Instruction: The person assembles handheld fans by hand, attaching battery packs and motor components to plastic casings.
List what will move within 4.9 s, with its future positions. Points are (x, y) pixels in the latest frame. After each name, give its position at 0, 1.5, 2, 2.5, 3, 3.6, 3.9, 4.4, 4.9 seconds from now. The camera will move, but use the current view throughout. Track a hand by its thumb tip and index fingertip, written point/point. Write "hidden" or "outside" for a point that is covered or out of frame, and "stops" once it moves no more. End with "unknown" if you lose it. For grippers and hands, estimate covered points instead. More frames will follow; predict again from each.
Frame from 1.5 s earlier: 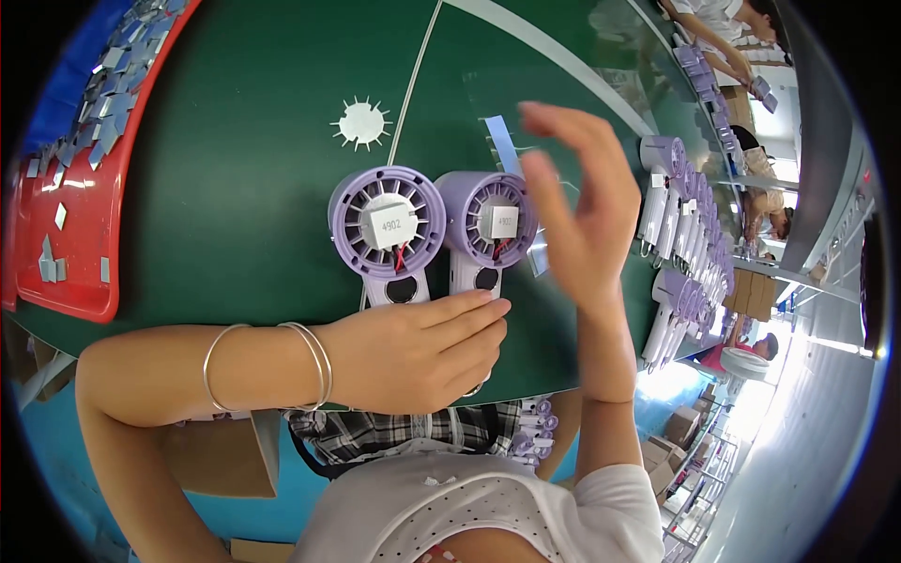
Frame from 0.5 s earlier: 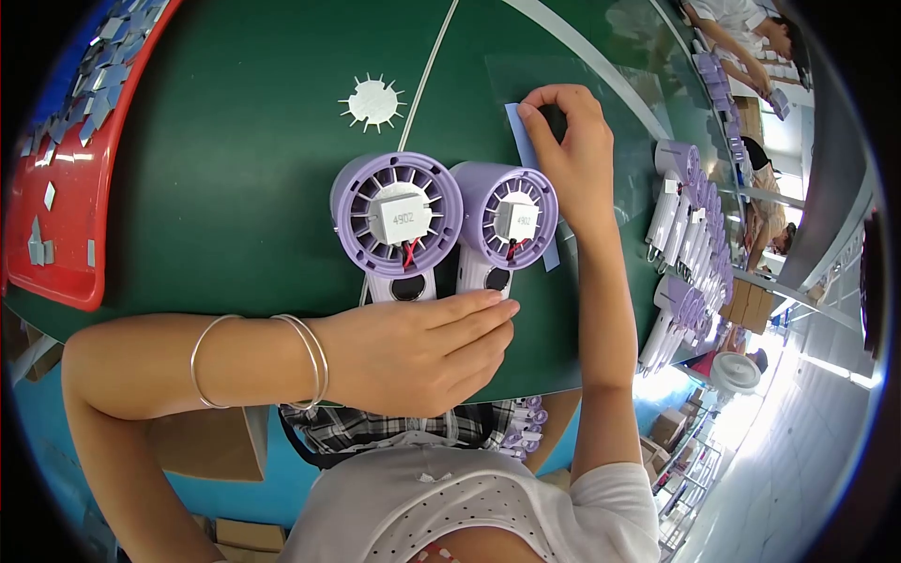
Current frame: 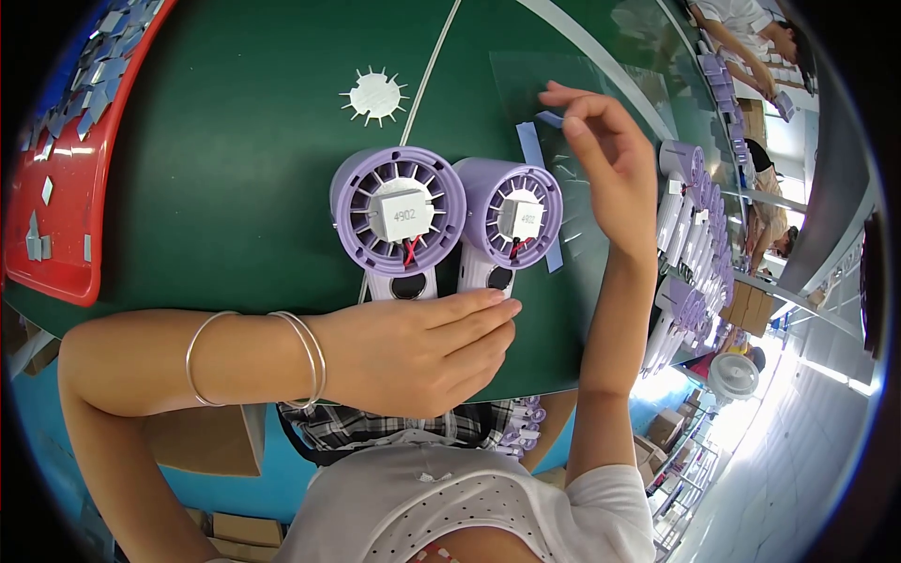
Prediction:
clear film with blue pad strip: (535, 155) (535, 155) (535, 155) (535, 155) (535, 155) (535, 155) (535, 155) (542, 194) (568, 193)
small blue square pad: (550, 120) (517, 222) (519, 224) (517, 224) (523, 214) stops
small blue square pad: hidden hidden hidden hidden hidden (526, 132) (526, 132) (532, 130) (571, 144)
right hand: (561, 124)/(558, 122) (527, 223)/(543, 203) (525, 223)/(543, 201) (524, 222)/(542, 199) (518, 217)/(529, 193) (534, 175)/(547, 140) (543, 152)/(553, 127) (580, 131)/(584, 126) (586, 139)/(581, 134)

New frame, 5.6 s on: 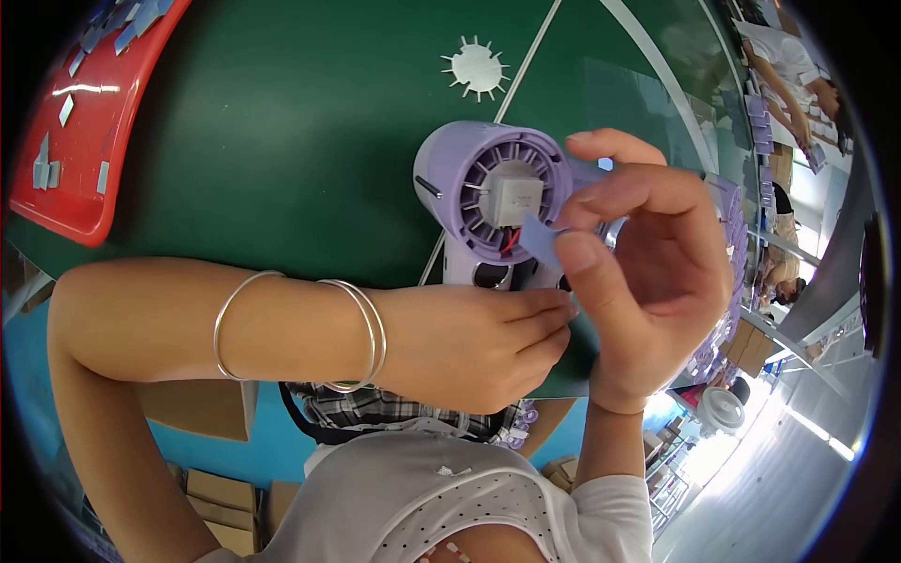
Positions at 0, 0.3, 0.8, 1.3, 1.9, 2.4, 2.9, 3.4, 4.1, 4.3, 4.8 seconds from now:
small blue square pad: (542, 241) (512, 215) (523, 206) (526, 206) (525, 208) (553, 167) stops
left hand: (502, 367)/(530, 336) (489, 368)/(517, 338) (488, 370)/(514, 335) (490, 372)/(512, 338) (485, 371)/(503, 340) (516, 387)/(540, 356) unknown
right hand: (561, 244)/(594, 204) (519, 219)/(541, 174) (524, 210)/(546, 171) (523, 212)/(543, 169) (518, 213)/(543, 166) (667, 221)/(707, 179) (743, 371)/(763, 358) (749, 381)/(762, 376) (740, 381)/(749, 379) (742, 380)/(750, 378) (752, 360)/(762, 359)

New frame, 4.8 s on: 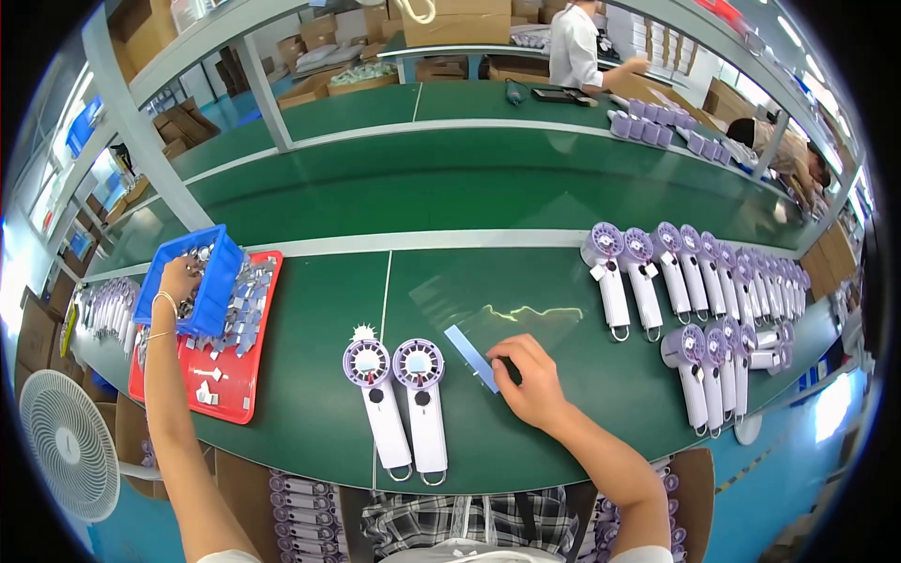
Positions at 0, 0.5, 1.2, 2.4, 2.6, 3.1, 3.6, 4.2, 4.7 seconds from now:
round silver metal cap: hidden hidden hidden (398, 417) (411, 425) (472, 406) (475, 410) (398, 372) (409, 364)
round silver metal cap: hidden hidden hidden (373, 411) (387, 420) (335, 423) (324, 419) (334, 377) hidden
left hand: (200, 277)/(198, 271) (201, 273)/(200, 274) (179, 278)/(178, 272) (374, 421)/(385, 396) (388, 429)/(398, 405) (345, 431)/(330, 410) (329, 423)/(320, 406) (336, 386)/(333, 367) (370, 412)/(364, 392)
right hand: (500, 359)/(497, 352) (491, 370)/(488, 361) (461, 394)/(455, 389) (386, 434)/(371, 404) (399, 437)/(384, 417) (456, 418)/(452, 402) (464, 418)/(457, 401) (387, 385)/(376, 366) (390, 378)/(385, 358)

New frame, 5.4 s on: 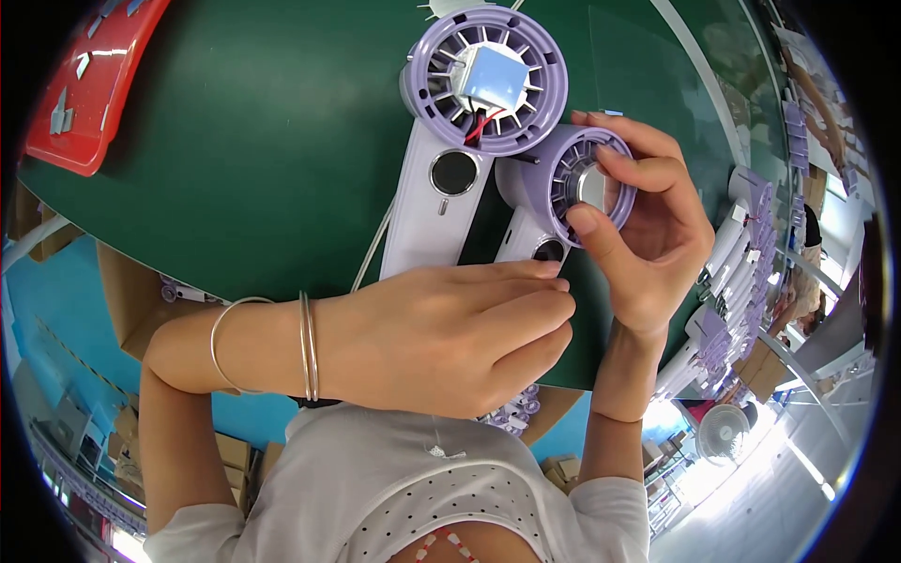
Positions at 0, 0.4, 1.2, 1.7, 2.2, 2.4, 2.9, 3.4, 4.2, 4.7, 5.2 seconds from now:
purple and white handheld fan: (446, 183) (446, 183) (446, 183) (446, 183) (446, 183) (446, 183) (446, 183) (474, 237) outside hidden hidden
purple and white handheld fan: (535, 245) (535, 245) (535, 245) (535, 245) (535, 245) (535, 245) (535, 245) (523, 281) (341, 27) outside outside
clear film with blue pad strip: (615, 160) (615, 160) (615, 160) (615, 160) (615, 160) (615, 160) (615, 160) (615, 160) (615, 160) (615, 160) (638, 193)
round silver metal cap: (597, 187) (597, 218) (592, 231) (592, 231) (592, 231) (592, 231) (592, 231) (592, 231) outside hidden hidden
round silver metal cap: hidden hidden hidden (448, 98) (456, 86) (453, 83) (466, 75) (630, 196) hidden hidden hidden
left hand: (526, 342)/(545, 322) (513, 410)/(552, 383) (459, 426)/(544, 457) (455, 313)/(351, 156) (465, 305)/(357, 121) (465, 293)/(353, 109) (470, 309)/(371, 105) (542, 420)/(572, 337) (548, 272)/outside unknown
right hand: (562, 214)/(595, 161) (574, 268)/(618, 209) (483, 395)/(532, 350) (458, 144)/(469, 58) (487, 129)/(462, 42) (472, 125)/(453, 42) (486, 119)/(478, 31) (722, 313)/(769, 272) (707, 428)/(722, 435) (710, 401)/(722, 404) (718, 373)/(731, 371)

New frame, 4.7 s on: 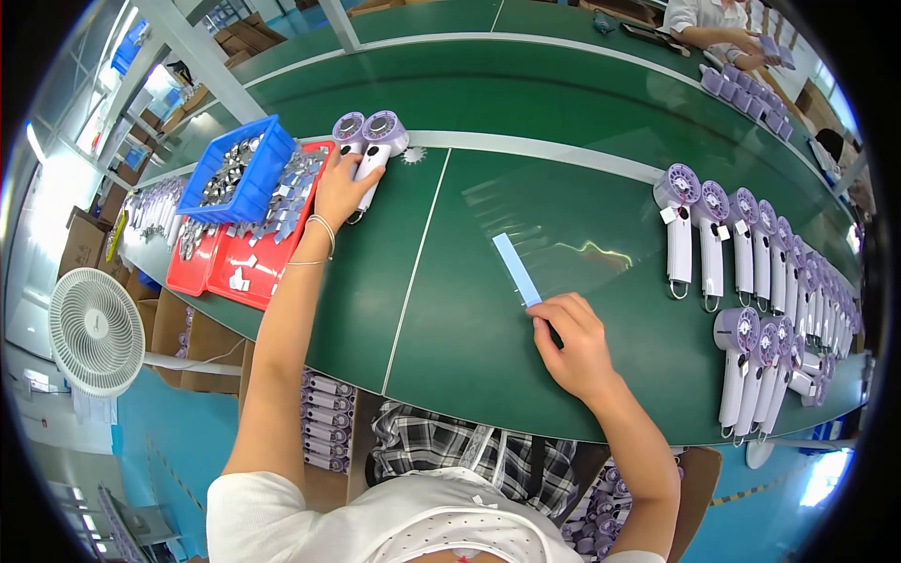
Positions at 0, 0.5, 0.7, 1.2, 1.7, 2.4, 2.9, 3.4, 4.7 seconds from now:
purple and white fan with dangling white chip: (679, 229) (679, 229) (679, 229) (679, 229) (669, 229) (499, 298) (456, 307) stops
purple and white fan with dangling white chip: (711, 243) (711, 243) (711, 243) (711, 243) (697, 230) (540, 273) (508, 304) stops
clear film with blue pad strip: (518, 270) (515, 264) (525, 269) (523, 262) (523, 254) (520, 235) (518, 223) stops
left hand: (381, 173)/(359, 157) (450, 178)/(433, 156) (455, 178)/(442, 155) (463, 191)/(459, 159) (510, 224)/(517, 198) (474, 298)/(457, 226) (435, 284)/(446, 236) (444, 271)/(441, 259) (440, 272)/(443, 259)
right hand: (539, 322)/(534, 313) (552, 307)/(548, 296) (578, 291)/(577, 279) (674, 240)/(703, 235) (656, 254)/(682, 242) (487, 336)/(510, 299) (482, 342)/(494, 302) (501, 287)/(497, 257) (495, 289)/(492, 257)

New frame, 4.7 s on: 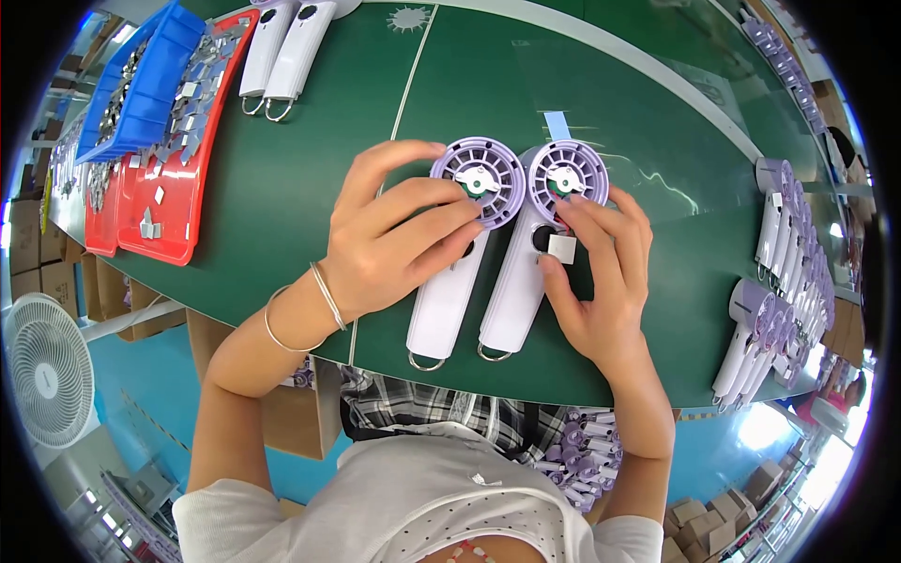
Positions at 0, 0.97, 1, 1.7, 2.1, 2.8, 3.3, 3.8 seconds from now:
left hand: (453, 226)/(468, 210) (461, 225)/(466, 215) (461, 222)/(466, 212) (461, 226)/(468, 206) (482, 245)/(488, 217) (396, 373)/(347, 332) (64, 224)/(51, 220) (94, 155)/(93, 148)
right hand: (547, 260)/(558, 211) (553, 260)/(563, 215) (554, 257)/(564, 212) (557, 259)/(567, 211) (565, 258)/(587, 214) (537, 373)/(565, 319) (593, 315)/(653, 251) (635, 276)/(687, 231)

